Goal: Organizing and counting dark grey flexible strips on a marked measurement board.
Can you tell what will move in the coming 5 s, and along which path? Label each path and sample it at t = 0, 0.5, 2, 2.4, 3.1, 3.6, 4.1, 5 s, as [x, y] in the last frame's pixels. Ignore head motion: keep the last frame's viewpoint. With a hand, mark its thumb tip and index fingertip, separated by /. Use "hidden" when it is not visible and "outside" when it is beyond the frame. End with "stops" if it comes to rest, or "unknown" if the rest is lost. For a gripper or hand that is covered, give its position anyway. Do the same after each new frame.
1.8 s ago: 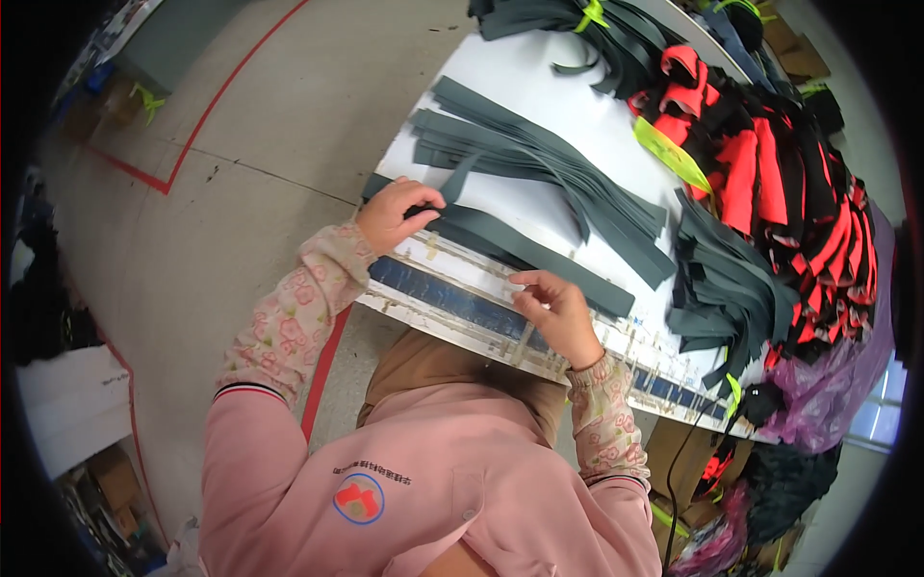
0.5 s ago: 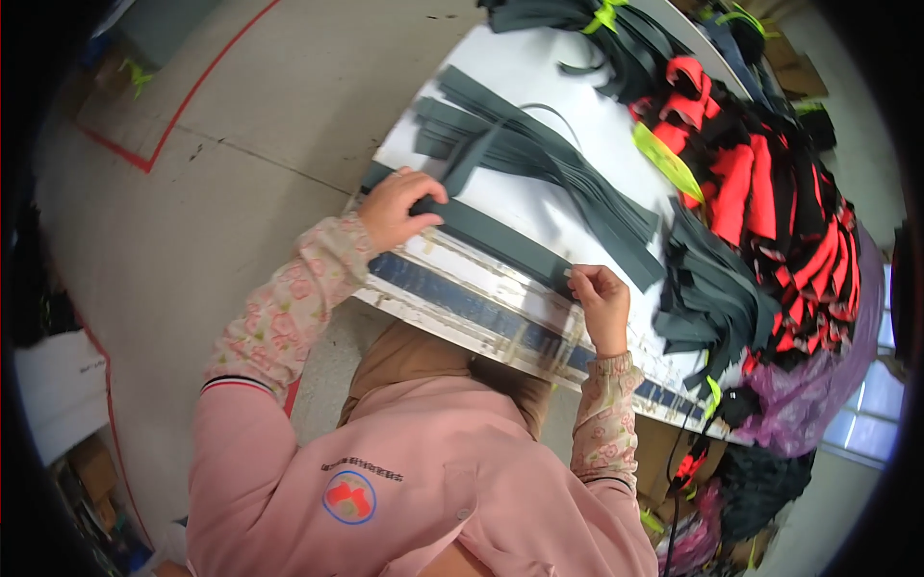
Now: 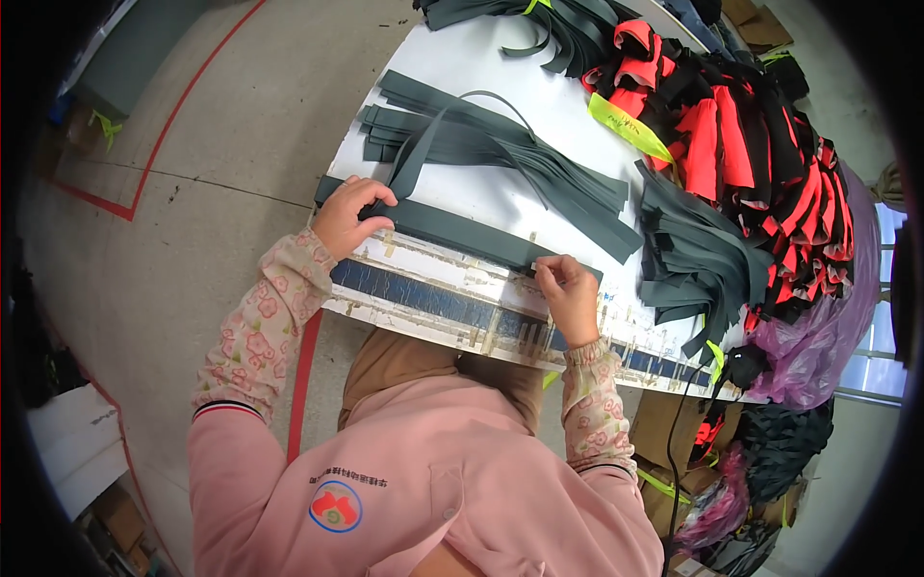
bunch of dark grey strips: [416, 216] [409, 215] [406, 155] [408, 154] [413, 140] [416, 138] [409, 149] [415, 148]
right hand: [543, 268]/[543, 267] [533, 263]/[529, 260] [544, 271]/[543, 270] [545, 268]/[544, 269] [420, 223]/[417, 221] [414, 222]/[416, 221] [546, 265]/[543, 264] [497, 285]/[486, 267]

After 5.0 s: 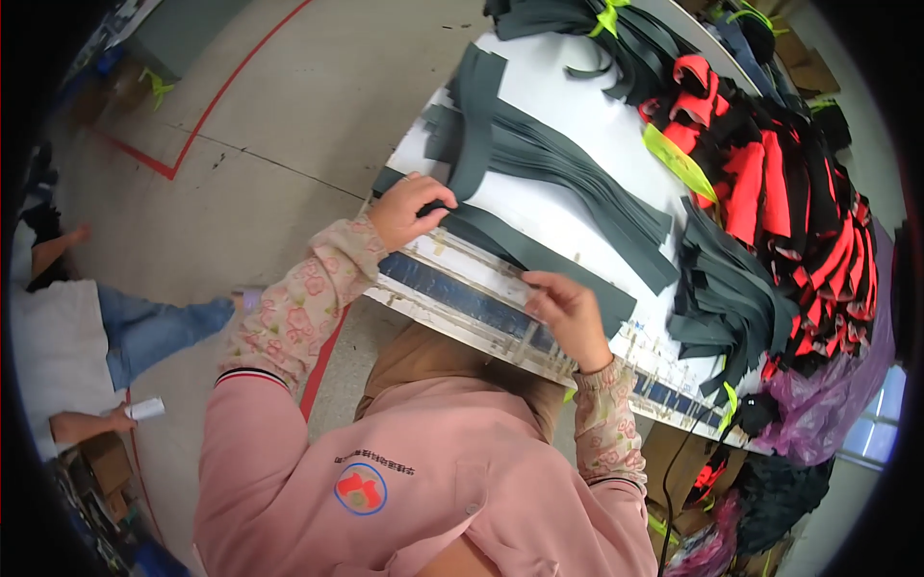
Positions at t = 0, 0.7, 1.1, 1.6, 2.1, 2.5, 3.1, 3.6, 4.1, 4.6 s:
right hand: [536, 298]/[528, 279] [461, 225]/[461, 226] [461, 223]/[464, 224] [583, 275]/[582, 273] [577, 287]/[578, 288] [586, 284]/[583, 284] [477, 230]/[476, 226] [458, 228]/[461, 223] [586, 282]/[585, 280] [574, 289]/[575, 289]

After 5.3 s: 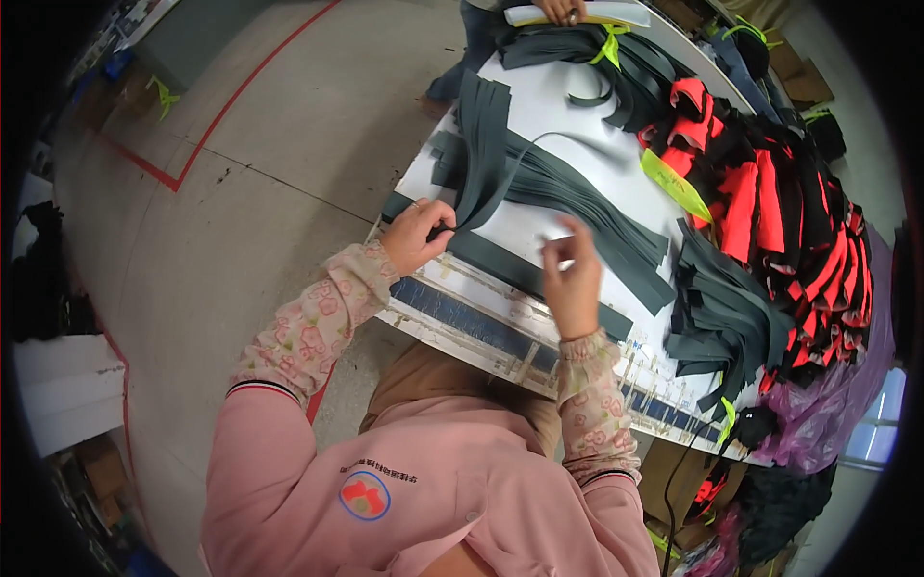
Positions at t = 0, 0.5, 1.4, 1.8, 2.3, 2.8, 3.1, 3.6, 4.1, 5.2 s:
left hand: [448, 236]/[448, 224] [451, 236]/[449, 226] [444, 255]/[463, 232] [445, 250]/[462, 230] [449, 240]/[452, 224] [455, 238]/[454, 223] [455, 239]/[453, 227] [448, 241]/[467, 232] [445, 254]/[464, 233] [447, 235]/[467, 228]
right hand: [550, 245]/[556, 223] [469, 251]/[471, 251] [579, 313]/[579, 314] [587, 308]/[585, 310] [522, 259]/[521, 248] [469, 252]/[471, 249] [471, 255]/[472, 254] [581, 308]/[581, 309] [576, 313]/[578, 314] [510, 267]/[504, 256]

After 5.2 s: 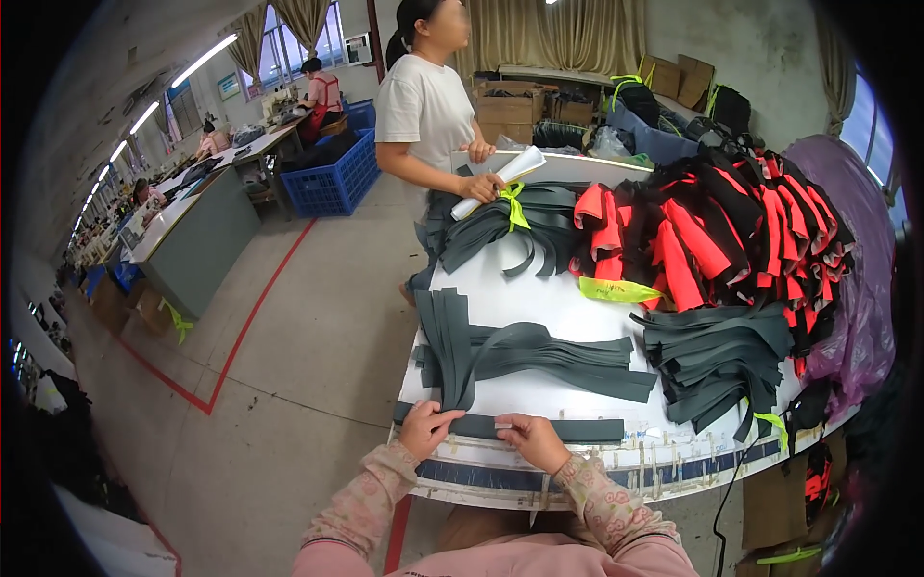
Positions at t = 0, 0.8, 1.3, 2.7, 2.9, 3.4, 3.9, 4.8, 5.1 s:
right hand: [504, 431]/[497, 424] [475, 428]/[476, 424] [468, 431]/[471, 428] [575, 429]/[577, 428] [570, 428]/[572, 433] [511, 473]/[500, 446] [487, 440]/[486, 434] [473, 432]/[474, 430] [497, 429]/[497, 429]

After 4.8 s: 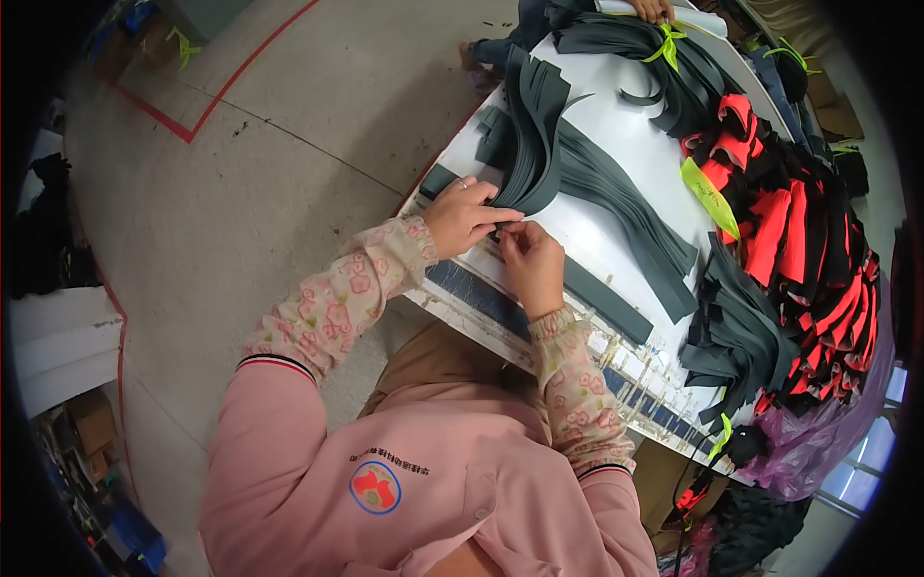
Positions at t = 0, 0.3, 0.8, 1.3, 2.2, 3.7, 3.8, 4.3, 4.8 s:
left hand: [491, 225]/[521, 216] [491, 226]/[522, 217] [480, 233]/[510, 213] [482, 224]/[508, 211] [489, 219]/[493, 205] [482, 228]/[491, 220] [483, 224]/[489, 211] [490, 220]/[492, 205] [492, 220]/[497, 214]
right hand: [509, 237]/[510, 234] [538, 249]/[536, 248] [605, 307]/[605, 307] [587, 303]/[584, 298] [505, 233]/[505, 231] [606, 268]/[628, 236] [597, 249]/[607, 226] [505, 238]/[507, 235] [508, 243]/[509, 242]

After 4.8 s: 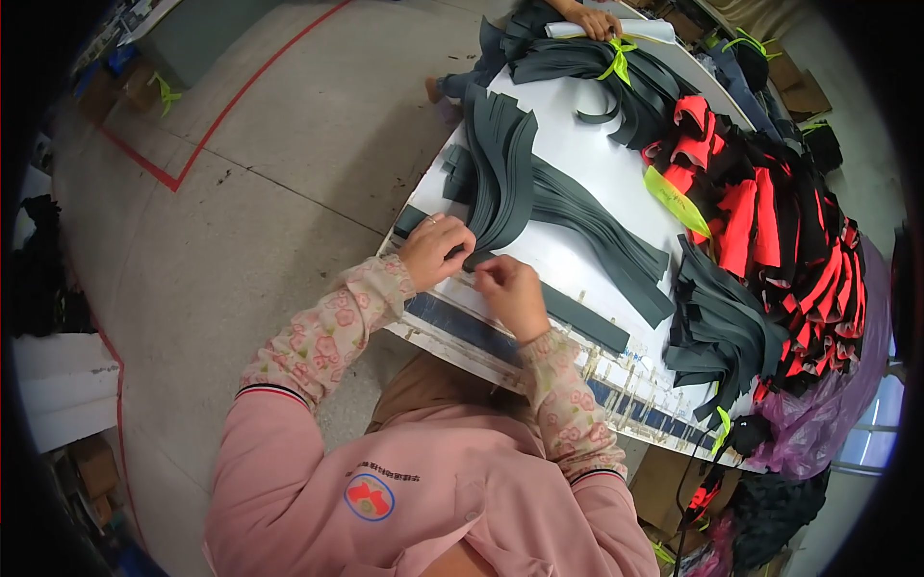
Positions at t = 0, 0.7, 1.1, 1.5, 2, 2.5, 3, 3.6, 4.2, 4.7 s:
right hand: [482, 274]/[482, 273] [581, 325]/[582, 326] [578, 323]/[576, 321] [555, 273]/[558, 251] [499, 271]/[501, 269] [474, 264]/[479, 263] [570, 301]/[569, 296] [579, 321]/[581, 321] [588, 321]/[588, 323] [567, 283]/[588, 254]

